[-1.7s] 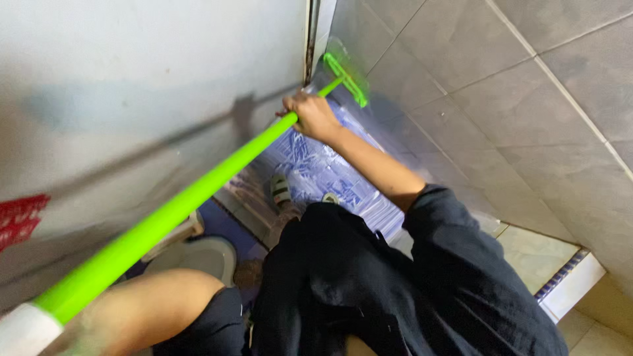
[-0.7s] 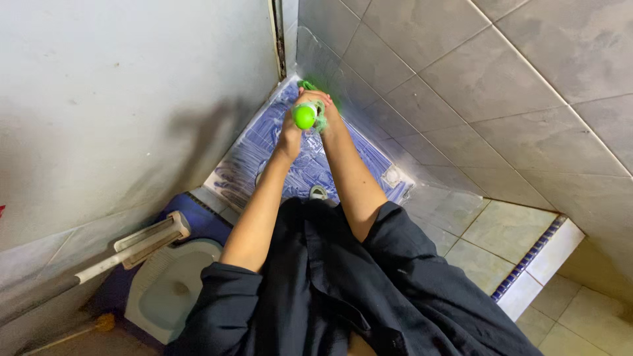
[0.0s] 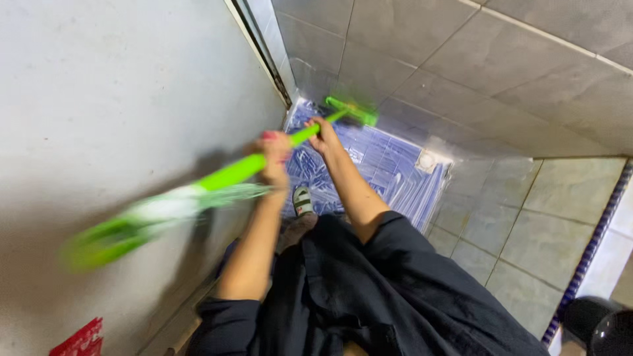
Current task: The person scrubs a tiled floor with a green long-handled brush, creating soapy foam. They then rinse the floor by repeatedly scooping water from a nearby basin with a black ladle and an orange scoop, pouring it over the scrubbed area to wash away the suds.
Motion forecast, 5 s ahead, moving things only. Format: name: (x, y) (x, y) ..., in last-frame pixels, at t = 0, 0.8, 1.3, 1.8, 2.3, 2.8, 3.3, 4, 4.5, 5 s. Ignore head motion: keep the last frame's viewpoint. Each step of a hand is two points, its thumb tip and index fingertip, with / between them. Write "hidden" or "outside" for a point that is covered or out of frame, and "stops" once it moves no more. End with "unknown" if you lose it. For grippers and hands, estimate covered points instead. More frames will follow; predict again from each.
green long-handled scrub brush: (299, 137) (225, 163) (265, 135) (287, 128) (301, 124) (348, 126) (337, 139) (344, 173) (360, 230) (379, 241)
left hand: (271, 143)/(279, 155) (136, 235)/(152, 238) (202, 179)/(212, 192) (180, 166)/(192, 185) (236, 138)/(237, 161) (346, 126)/(340, 141) (364, 137)/(363, 136) (343, 209)/(335, 209) outside (391, 347)/(377, 352)
right hand: (311, 112)/(297, 118) (238, 149)/(235, 153) (281, 112)/(282, 116) (312, 113)/(308, 113) (320, 97)/(316, 98) (347, 109)/(339, 107) (353, 137)/(353, 128) (335, 157)/(340, 163) (345, 189)/(351, 200) (359, 200)/(366, 204)

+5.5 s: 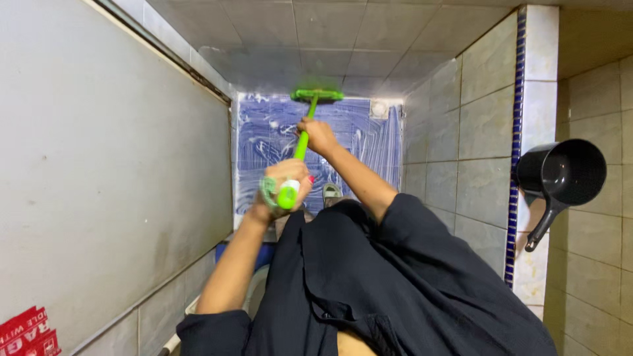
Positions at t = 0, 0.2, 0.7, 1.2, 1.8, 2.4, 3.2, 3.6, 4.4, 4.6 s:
green long-handled scrub brush: (302, 145) (283, 147) (309, 139) (330, 135) (363, 140) (311, 165) (283, 145) (210, 149) (202, 161) (216, 169)
left hand: (309, 182)/(301, 187) (260, 238)/(254, 230) (308, 201)/(299, 200) (336, 170)/(331, 169) (361, 175)/(353, 175) (302, 179)/(286, 187) (250, 159)/(246, 162) (162, 164)/(160, 177) (175, 195)/(164, 202) (209, 207)/(200, 216)
right hand: (292, 135)/(299, 134) (280, 131)/(292, 129) (304, 131)/(309, 126) (324, 128)/(329, 125) (352, 133)/(361, 134) (306, 165)/(314, 167) (287, 149)/(293, 149) (228, 161)/(228, 156) (214, 164)/(219, 164) (229, 176)/(232, 173)

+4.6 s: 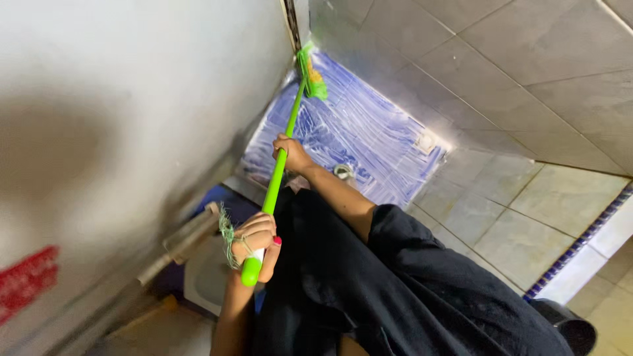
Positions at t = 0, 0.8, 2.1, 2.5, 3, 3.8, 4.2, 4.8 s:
green long-handled scrub brush: (280, 164) (295, 219) (306, 207) (295, 227) (290, 239) (306, 244) (323, 229) (326, 258)
left hand: (277, 242)/(266, 249) (312, 302)/(304, 310) (304, 311)/(303, 314) (304, 327)/(301, 329) (301, 328)/(301, 336) (318, 346)/outside outside outside
right hand: (275, 155)/(279, 154) (297, 206)/(295, 202) (304, 185)/(303, 184) (301, 203)/(298, 202) (291, 216)/(290, 213) (297, 189)/(295, 193) (306, 182)/(312, 184) (301, 218)/(303, 218)

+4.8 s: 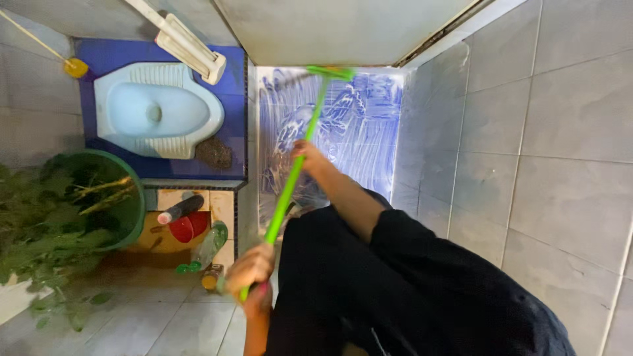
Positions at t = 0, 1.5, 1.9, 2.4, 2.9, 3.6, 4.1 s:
green long-handled scrub brush: (297, 169) (283, 166) (304, 151) (260, 159) (332, 141) (317, 137) (304, 167)
left hand: (267, 277)/(267, 277) (274, 283)/(266, 272) (249, 243)/(247, 234) (233, 262)/(227, 258) (283, 212)/(281, 207) (302, 217)/(295, 203) (279, 246)/(270, 234)
right hand: (292, 137)/(294, 139) (280, 133)/(289, 136) (310, 118)/(319, 126) (262, 125)/(273, 131) (334, 113)/(342, 119) (308, 125)/(316, 127) (298, 149)/(307, 154)

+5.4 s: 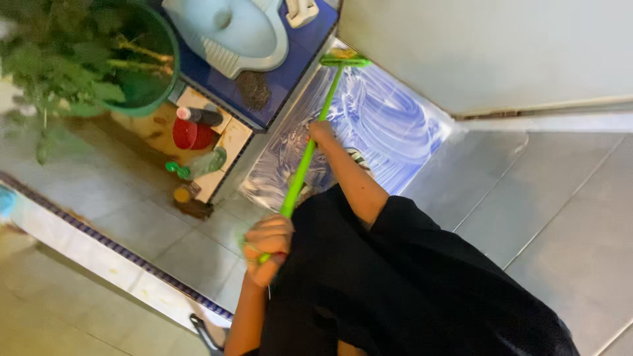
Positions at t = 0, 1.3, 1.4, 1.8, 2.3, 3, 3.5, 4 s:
green long-handled scrub brush: (308, 155) (333, 202) (339, 181) (336, 213) (333, 221) (354, 180) (353, 202) (347, 229)
left hand: (287, 262)/(284, 252) (390, 311)/(391, 314) (378, 330)/(380, 330) outside outside outside outside outside
right hand: (304, 120)/(306, 122) (306, 181)/(310, 179) (315, 161)/(320, 161) (310, 191)/(314, 188) (302, 198)/(307, 195) (327, 157)/(332, 154) (326, 176)/(330, 173) (318, 202)/(321, 198)

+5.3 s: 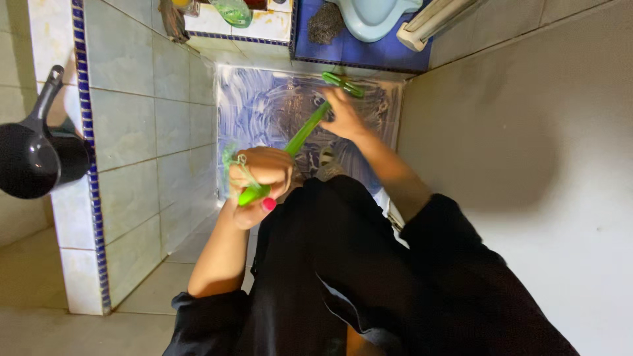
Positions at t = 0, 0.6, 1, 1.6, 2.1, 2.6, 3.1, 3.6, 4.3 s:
green long-handled scrub brush: (311, 125) (313, 148) (324, 168) (297, 182) (287, 169) (295, 168) (311, 167) (339, 156) (309, 147)
left hand: (273, 199)/(260, 193) (252, 255)/(271, 243) (285, 293)/(294, 282) (269, 339)/(280, 319) (306, 328)/(306, 311) (315, 304)/(314, 291) (323, 291)/(316, 279) (297, 259)/(299, 250) (296, 255)/(291, 248)
right hand: (319, 121)/(319, 91) (318, 140)/(316, 135) (327, 155)/(325, 151) (308, 157)/(300, 158) (282, 150)/(282, 147) (291, 144)/(293, 144) (307, 143)/(308, 142) (336, 140)/(336, 136) (315, 137)/(317, 132)

